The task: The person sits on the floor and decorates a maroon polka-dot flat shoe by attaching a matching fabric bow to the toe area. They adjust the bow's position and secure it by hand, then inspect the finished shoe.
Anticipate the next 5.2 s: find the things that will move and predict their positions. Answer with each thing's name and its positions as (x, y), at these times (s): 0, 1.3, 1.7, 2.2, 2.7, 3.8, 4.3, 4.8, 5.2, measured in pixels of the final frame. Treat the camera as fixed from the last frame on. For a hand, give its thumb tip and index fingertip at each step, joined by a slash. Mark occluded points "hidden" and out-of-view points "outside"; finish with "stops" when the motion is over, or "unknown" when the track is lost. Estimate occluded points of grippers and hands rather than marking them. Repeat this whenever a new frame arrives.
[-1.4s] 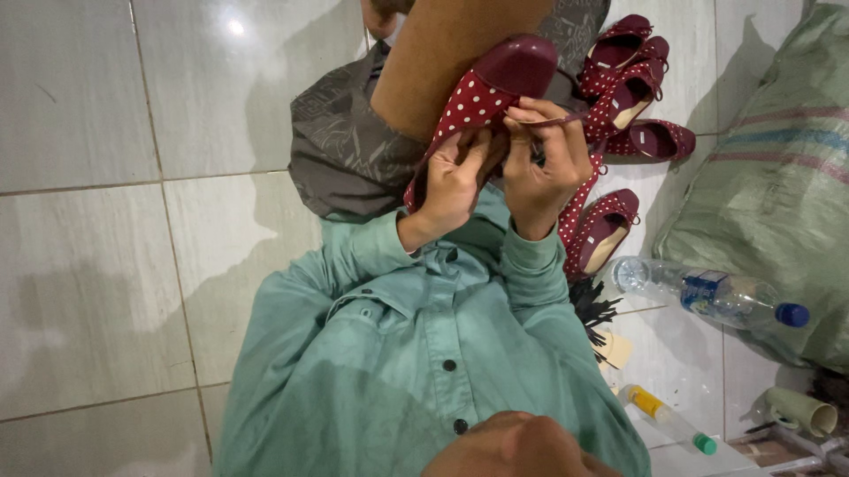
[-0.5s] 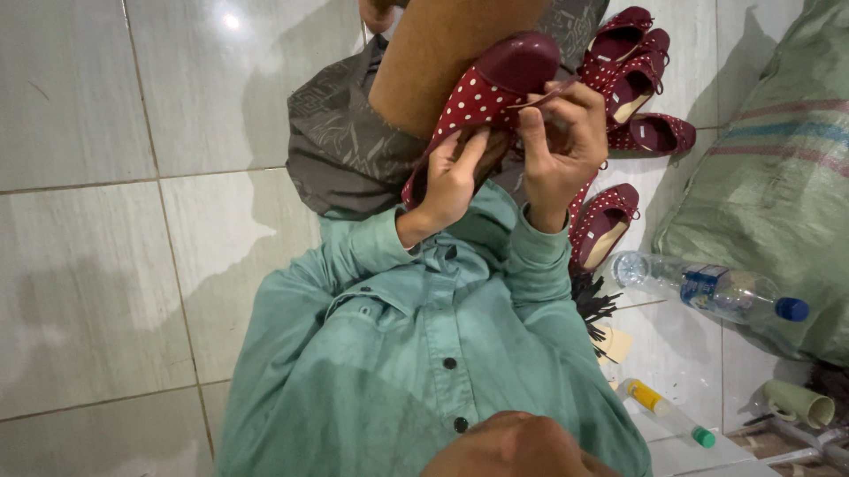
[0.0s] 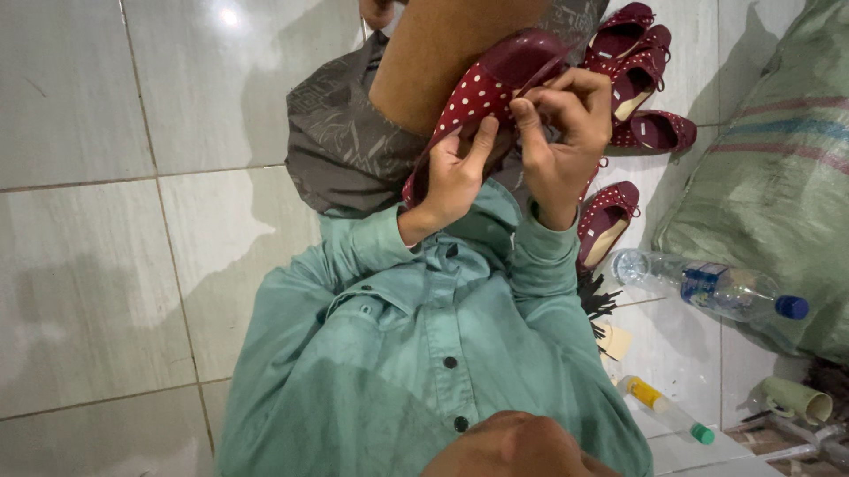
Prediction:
maroon polka-dot flat shoe: (478, 103) (476, 102) (477, 104) (480, 102) (480, 102) (475, 123) (479, 133) stops
thin maroon cord: (541, 74) (551, 76) (552, 74) (554, 70) (548, 72) (560, 63) (603, 52) (614, 116) (610, 141)
left hand: (490, 122)/(506, 112) (486, 122)/(497, 112) (490, 124)/(498, 110) (497, 126)/(505, 108) (494, 125)/(512, 120) (457, 151)/(488, 141) (482, 122)/(493, 118) (487, 136)/(482, 134) (486, 137)/(489, 135)
right hand: (516, 98)/(529, 100) (520, 95)/(528, 99) (524, 90)/(533, 98) (528, 84)/(535, 91) (520, 119)/(523, 114) (545, 113)/(547, 96) (657, 68)/(632, 34) (769, 154)/(728, 147) (678, 220)/(694, 200)

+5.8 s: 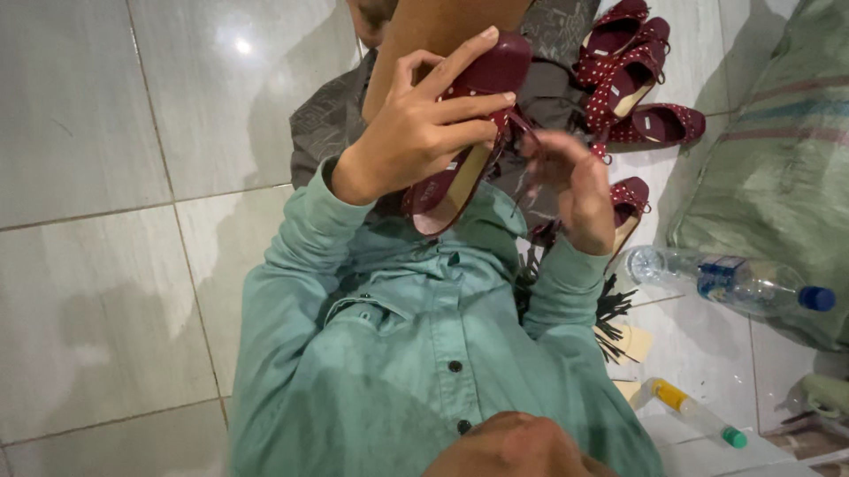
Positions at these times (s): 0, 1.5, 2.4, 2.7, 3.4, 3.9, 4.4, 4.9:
maroon polka-dot flat shoe: (470, 139) (467, 141) (462, 143) (460, 144) (454, 152) (437, 188) stops
thin maroon cord: (528, 133) (573, 128) (559, 106) (589, 87) (577, 92) (474, 138) (433, 171) (429, 166)
left hand: (474, 135)/(488, 128) (498, 113)/(496, 101) (499, 114)/(498, 100) (490, 105)/(490, 100) (445, 62)/(439, 58) (439, 129)/(431, 122) (434, 147)/(424, 136) (438, 146)/(428, 131)
right hand: (589, 161)/(543, 143) (499, 170)/(508, 165) (485, 149)/(491, 143) (534, 148)/(539, 138) (521, 140)/(533, 124) (445, 185)/(444, 185) (439, 199)/(434, 191) (441, 196)/(436, 189)

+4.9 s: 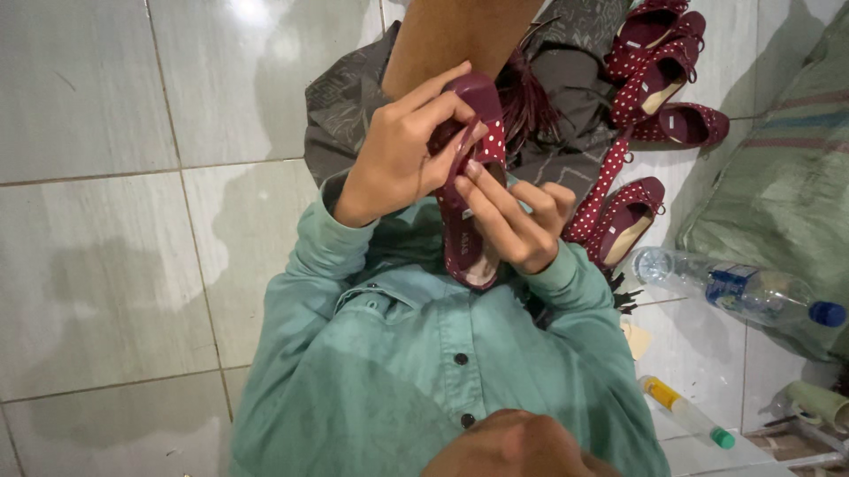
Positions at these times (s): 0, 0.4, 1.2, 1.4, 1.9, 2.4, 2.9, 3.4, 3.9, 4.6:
thin maroon cord: (459, 154) (451, 149) (455, 149) (464, 143) (453, 121) (478, 119) (482, 129) (511, 171) (484, 146) (478, 139)
left hand: (471, 133)/(463, 116) (483, 128)/(469, 109) (484, 127)/(469, 111) (478, 128)/(476, 101) (482, 129)/(472, 92) (474, 128)/(470, 109) (473, 131)/(464, 115) (470, 129)/(464, 117) (478, 120)/(467, 113) (473, 115)/(461, 109)
right hand: (468, 186)/(464, 179) (461, 182)/(465, 179) (469, 177)/(471, 165) (477, 162)/(479, 153) (487, 136)/(499, 118) (484, 138)/(492, 126) (516, 163)/(522, 155) (565, 213)/(558, 219) (541, 166)/(575, 148) (480, 146)/(488, 126)

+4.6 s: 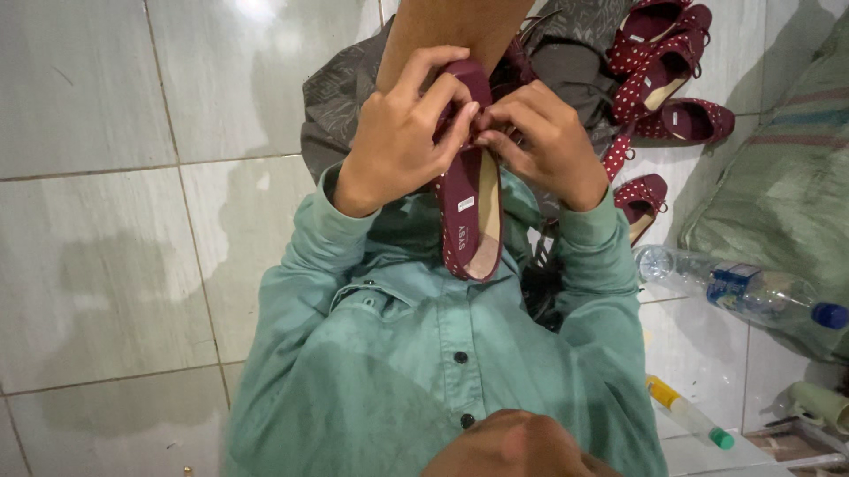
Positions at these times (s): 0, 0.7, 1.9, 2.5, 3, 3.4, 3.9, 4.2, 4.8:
thin maroon cord: (478, 133) (486, 147) (505, 141) (516, 141) (486, 134) (481, 144) (494, 144) (487, 142) (480, 135)
left hand: (473, 108)/(461, 102) (468, 101)/(453, 96) (442, 112)/(458, 98) (431, 120)/(458, 93) (442, 138)/(462, 117) (445, 129)/(458, 114) (452, 135)/(448, 117) (443, 138)/(442, 120) (445, 140)/(446, 117)
right hand: (480, 140)/(489, 119) (501, 154)/(509, 147) (465, 137)/(480, 116) (489, 150)/(507, 115) (503, 150)/(510, 132) (527, 139)/(524, 139) (561, 116)/(536, 108) (543, 133)/(536, 107) (528, 139)/(519, 123)

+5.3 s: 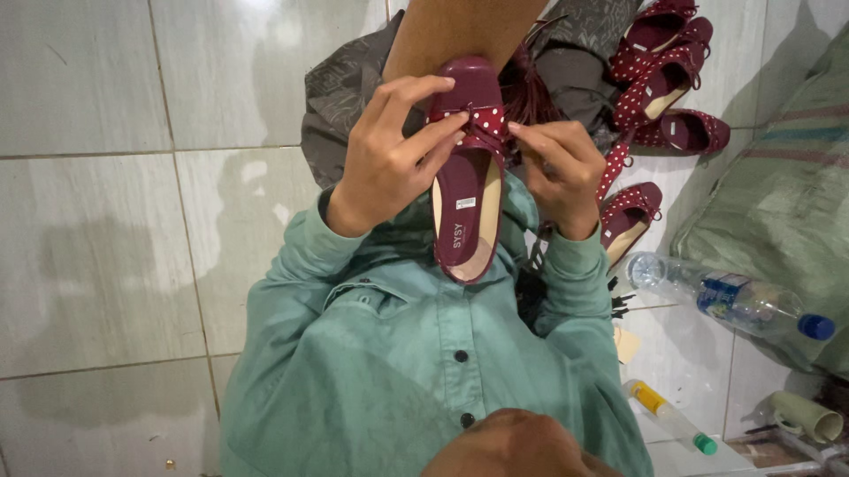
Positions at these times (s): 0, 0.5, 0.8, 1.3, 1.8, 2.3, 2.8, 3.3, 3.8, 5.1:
left hand: (456, 135)/(461, 114) (456, 137)/(462, 119) (456, 139)/(462, 118) (458, 139)/(460, 119) (472, 145)/(466, 119) (473, 139)/(462, 123) (470, 129)/(455, 124) (468, 129)/(455, 126) (472, 130)/(459, 123) (401, 146)/(401, 132)
right hand: (524, 141)/(517, 126) (530, 138)/(519, 128) (535, 137)/(522, 125) (526, 128)/(525, 116) (507, 141)/(507, 128) (506, 142)/(502, 128) (498, 138)/(501, 131) (504, 134)/(506, 125) (500, 137)/(500, 127) (517, 144)/(510, 138)

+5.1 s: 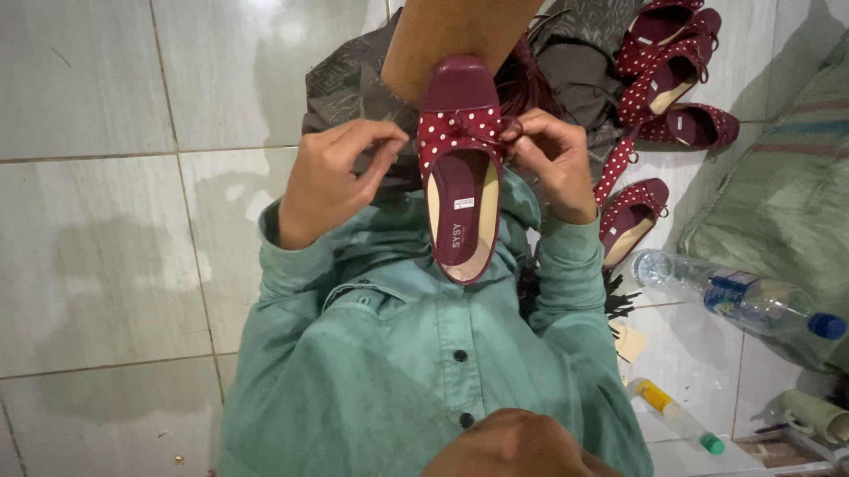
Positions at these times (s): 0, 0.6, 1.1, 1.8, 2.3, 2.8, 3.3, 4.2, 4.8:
thin maroon cord: (478, 134) (470, 132) (473, 124) (469, 125) (463, 120) (457, 127) (457, 128) (462, 137) (468, 135)
left hand: (397, 145)/(397, 132) (432, 154)/(433, 142) (456, 132)/(458, 120) (455, 130)/(455, 116) (461, 142)/(458, 122) (449, 133)/(435, 127) (432, 117)/(400, 90) (400, 157)/(391, 149) (416, 169)/(422, 141)
right hand: (516, 142)/(509, 136) (502, 129)/(515, 126) (482, 133)/(491, 128) (476, 136)/(488, 127) (473, 131)/(478, 132) (467, 132)/(479, 133) (474, 140)/(487, 139) (495, 145)/(509, 134) (510, 136)/(520, 115)

